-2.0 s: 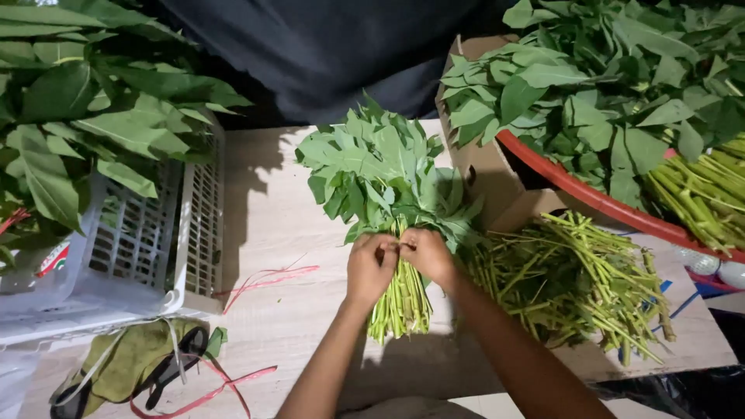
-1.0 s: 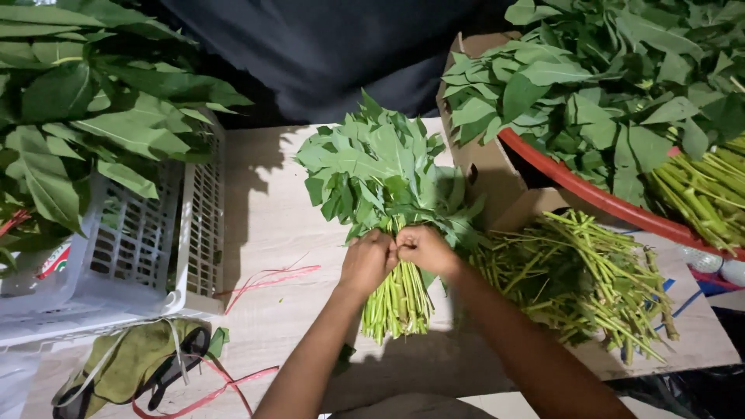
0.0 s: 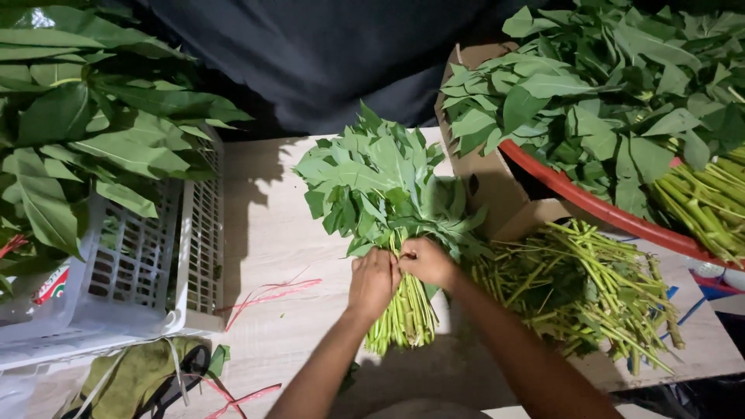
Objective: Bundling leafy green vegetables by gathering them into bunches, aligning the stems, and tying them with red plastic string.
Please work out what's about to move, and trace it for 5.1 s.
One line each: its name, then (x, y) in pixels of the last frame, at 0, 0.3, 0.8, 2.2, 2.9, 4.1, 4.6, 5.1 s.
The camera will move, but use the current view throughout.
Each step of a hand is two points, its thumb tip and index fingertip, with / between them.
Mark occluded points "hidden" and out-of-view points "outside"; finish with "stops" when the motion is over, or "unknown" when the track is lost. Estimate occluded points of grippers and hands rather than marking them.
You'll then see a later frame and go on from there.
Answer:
left hand: (397, 269)/(391, 269) (400, 272)/(395, 269) (391, 268)/(391, 267) (394, 264)/(396, 266) (395, 269)/(392, 266) (362, 245)/(366, 243) (401, 283)/(387, 265) (396, 274)/(398, 263)
right hand: (401, 266)/(408, 264) (404, 260)/(406, 263) (403, 262)/(398, 259) (405, 262)/(401, 261) (400, 263)/(400, 258) (407, 268)/(404, 263) (414, 259)/(414, 259) (433, 255)/(428, 249)

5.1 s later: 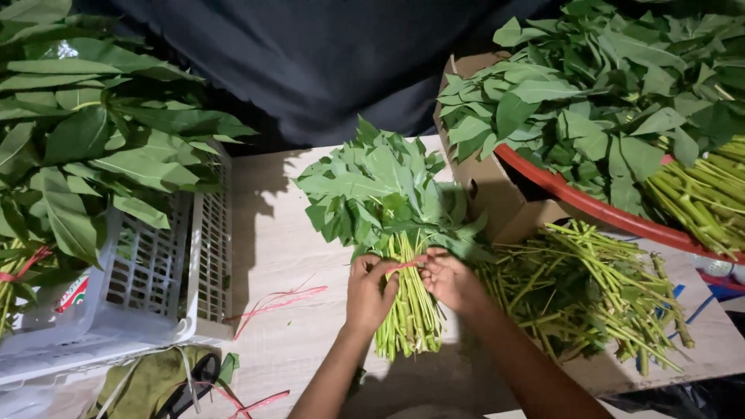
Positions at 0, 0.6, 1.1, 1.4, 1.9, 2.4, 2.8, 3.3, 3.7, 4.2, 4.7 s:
large bunch of leafy greens: (396, 232) (395, 230) (398, 228) (399, 229) (399, 227) (401, 224) (393, 221) stops
red plastic string: (403, 265) (391, 265) (397, 262) (401, 253) (399, 260) (396, 252) (397, 238) (394, 250) (346, 295) (220, 360) (196, 355)
left hand: (397, 276)/(399, 266) (354, 263)/(352, 264) (424, 310)/(385, 281) (432, 305)/(379, 268) (422, 302)/(390, 273) (392, 287)/(379, 268) (373, 279)/(372, 274) (370, 286)/(328, 241) (372, 318)/(367, 295) (227, 367)/(224, 360) (130, 368)/(127, 371)
right hand: (434, 258)/(429, 253) (416, 268)/(411, 263) (407, 260)/(413, 265) (414, 244)/(414, 255) (398, 260)/(395, 264) (420, 252)/(421, 254) (444, 242)/(448, 257) (404, 250)/(388, 248) (328, 266)/(328, 276) (216, 376)/(208, 345) (242, 377)/(241, 377)

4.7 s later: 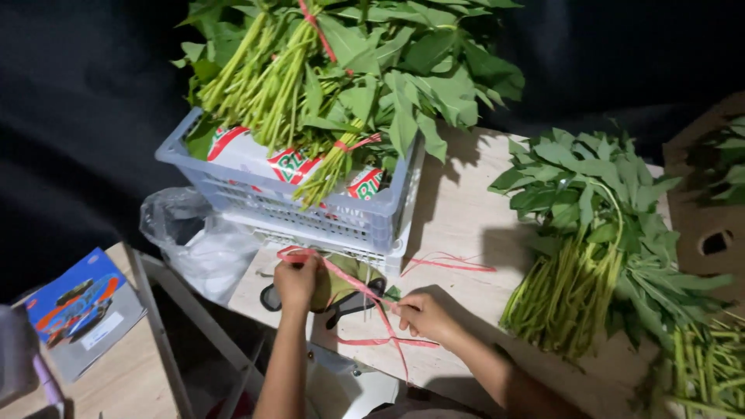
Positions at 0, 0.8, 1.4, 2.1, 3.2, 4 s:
large bunch of leafy greens: (584, 239) (584, 239) (593, 245) (611, 240) (615, 243) (643, 247)
red plastic string: (343, 275) (319, 274) stops
left hand: (313, 261)/(308, 261) (398, 279)/(394, 277) (595, 333)/(542, 277) (621, 334)/(598, 326) (622, 321)/(615, 333) (673, 315)/(682, 328)
right hand: (397, 312)/(393, 312) (581, 281)/(574, 280) (600, 314)/(607, 304) (647, 302)/(646, 310) (624, 314)/(619, 301) (664, 293)/(647, 289)

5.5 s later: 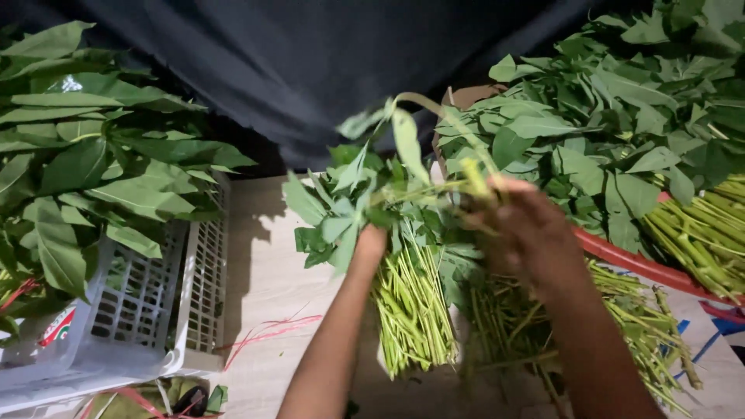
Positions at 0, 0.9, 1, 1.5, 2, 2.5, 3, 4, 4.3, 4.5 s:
thick green stalk: (480, 189) (529, 159) (627, 128) (630, 127) (428, 218) (414, 194) (401, 197) (401, 206) (402, 206) (406, 202)
small bunch of long-stemmed leaves: hidden hidden hidden hidden hidden (347, 233) (333, 245) (314, 206) (319, 229) (335, 217)
left hand: (383, 227)/(380, 237) (423, 260)/(411, 234) (410, 264)/(404, 236) (389, 261)/(387, 247) (415, 243)/(417, 225) (415, 215)/(409, 227) (392, 188)/(389, 180) (391, 199)/(385, 180) (394, 201)/(390, 202) (400, 202)/(392, 204)
right hand: (498, 215)/(492, 184) (530, 192)/(536, 171) (616, 171)/(628, 152) (626, 140)/(623, 130) (431, 226)/(429, 210) (413, 193)/(414, 178) (398, 189)/(398, 174) (407, 202)/(399, 191) (407, 204)/(401, 192) (412, 195)/(401, 193)

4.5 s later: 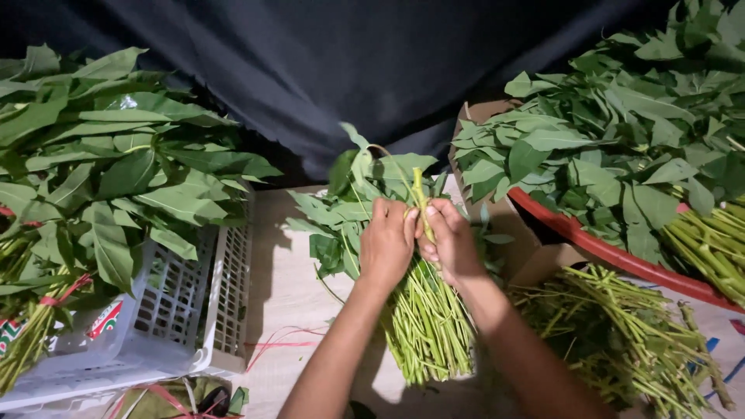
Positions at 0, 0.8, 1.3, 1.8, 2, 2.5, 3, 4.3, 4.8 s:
thick green stalk: (424, 213) (448, 203) (486, 280) hidden hidden hidden hidden hidden hidden
small bunch of long-stemmed leaves: (355, 227) (368, 244) (363, 238) (353, 264) (342, 260) (356, 290) (351, 307) (359, 305) (365, 309)
thick green stalk: hidden hidden hidden hidden hidden (454, 301) (443, 257) (449, 233) (464, 234)
left hand: (418, 213)/(410, 215) (418, 226)/(418, 232) (325, 165)/(344, 181) (294, 186)/(318, 211) (296, 184)/(319, 211) (358, 212)/(365, 236) (431, 283)/(436, 265) (443, 280)/(447, 255) (451, 277)/(446, 278)
right hand: (430, 207)/(419, 204) (443, 203)/(440, 203) (499, 298)/(491, 285) (535, 336)/(532, 316) (524, 319)/(520, 306) (457, 320)/(453, 307) (452, 290)/(450, 273) (454, 248)/(441, 244) (469, 238)/(444, 230)

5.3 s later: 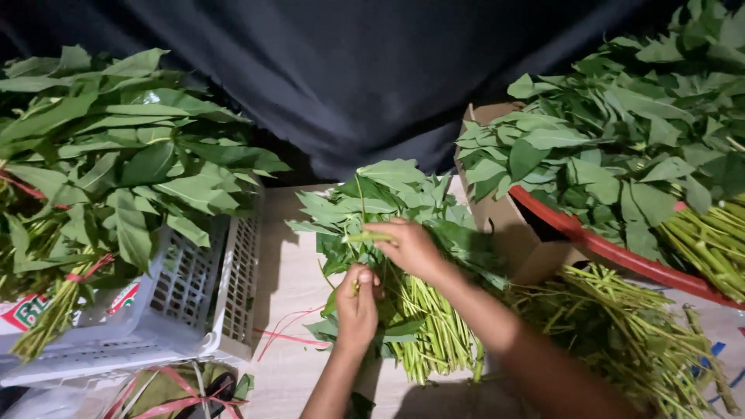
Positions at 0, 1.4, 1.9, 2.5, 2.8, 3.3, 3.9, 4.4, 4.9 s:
small bunch of long-stemmed leaves: (355, 297) (332, 184) (336, 210) (312, 220) (306, 228) (334, 252) (341, 274) (338, 261) (345, 268)
thick green stalk: (375, 236) (489, 270) hidden hidden hidden hidden hidden hidden hidden
thick green stalk: hidden hidden hidden hidden hidden (466, 244) (458, 216) (431, 222) (426, 209)
left hand: (367, 272)/(376, 287) (191, 129)/(238, 121) (205, 136)/(239, 169) (137, 161)/(194, 189) (128, 187)/(203, 204) (432, 240)/(442, 232) (429, 282)/(426, 291) (420, 246)/(421, 234) (422, 235)/(415, 238)
right hand: (379, 244)/(363, 226) (511, 294)/(500, 282) (559, 337)/(562, 331) (452, 342)/(462, 345) (466, 340)/(467, 351) (475, 293)/(471, 272) (464, 248)/(461, 242) (441, 249)/(431, 250) (429, 235)/(421, 235)

